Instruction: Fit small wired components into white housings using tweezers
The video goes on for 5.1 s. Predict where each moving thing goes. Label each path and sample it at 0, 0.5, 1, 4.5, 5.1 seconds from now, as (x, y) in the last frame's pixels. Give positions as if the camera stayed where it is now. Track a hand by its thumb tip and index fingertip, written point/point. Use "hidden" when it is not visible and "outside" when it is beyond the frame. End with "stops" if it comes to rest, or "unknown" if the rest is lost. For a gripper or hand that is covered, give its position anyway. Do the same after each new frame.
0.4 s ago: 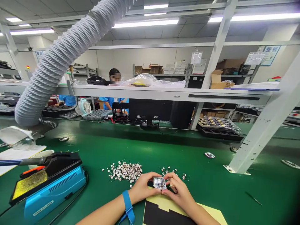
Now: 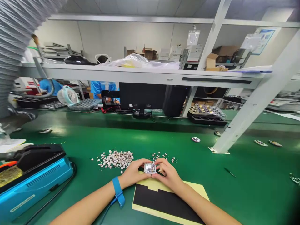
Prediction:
white housing with circuit board: (150, 168) (152, 169) (152, 176) (148, 167) (151, 171)
metal tweezers with yellow end: hidden hidden (173, 163) (169, 162) (169, 169)
left hand: (152, 176)/(152, 164) (152, 176)/(152, 163) (154, 184)/(154, 169) (150, 172)/(151, 165) (152, 177)/(148, 174)
right hand: (153, 174)/(155, 171) (158, 170)/(161, 175) (166, 163)/(165, 170) (163, 162)/(161, 164) (160, 174)/(159, 168)

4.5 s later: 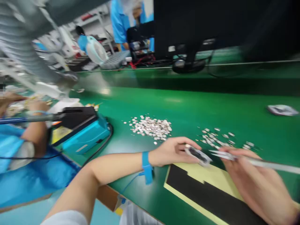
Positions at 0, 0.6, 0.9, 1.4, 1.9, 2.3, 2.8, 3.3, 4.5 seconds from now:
white housing with circuit board: (198, 154) (201, 159) (202, 160) (204, 163) (205, 166) (205, 167) (204, 166) (206, 167) hidden
metal tweezers with yellow end: (258, 162) (259, 180) (259, 186) (266, 190) (283, 201) (282, 207) (278, 205) (282, 202) hidden
left hand: (203, 166)/(202, 151) (202, 169)/(195, 163) (203, 170)/(195, 164) (203, 176)/(197, 171) (206, 181)/(204, 175) (212, 184)/(202, 169) (211, 183)/(202, 168) (210, 186)/(206, 164) unknown
right hand: (235, 156)/(227, 158) (223, 173)/(226, 168) (216, 176)/(220, 168) (223, 185)/(229, 175) (227, 184)/(232, 181) (237, 191)/(232, 189) (235, 191)/(231, 187) (235, 188)/(232, 186) unknown

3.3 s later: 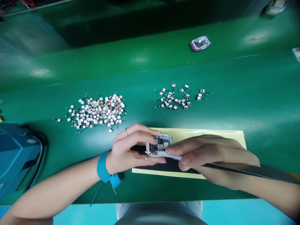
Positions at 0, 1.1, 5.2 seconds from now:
white housing with circuit board: (159, 145) hidden (54, 59)

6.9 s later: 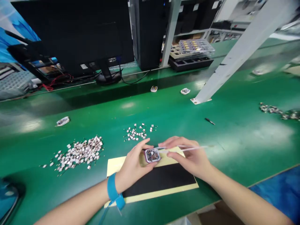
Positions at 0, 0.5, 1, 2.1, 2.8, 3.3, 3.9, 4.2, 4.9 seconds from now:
metal tweezers with yellow end: (185, 148) (176, 161) (175, 174) (172, 149) (173, 152) (175, 157) (178, 164) stops
left hand: (154, 162)/(150, 140) (154, 160)/(151, 140) (154, 160)/(152, 160) (153, 161)/(147, 159) (152, 161)/(148, 163) (153, 163)/(151, 163) (155, 168)/(147, 160) stops
right hand: (167, 151)/(166, 148) (162, 160)/(157, 160) (163, 170)/(159, 171) (162, 155)/(162, 151) (161, 160)/(160, 153) (162, 162)/(159, 157) (167, 167)/(162, 162) (166, 167)/(162, 163) (164, 166)/(161, 164)

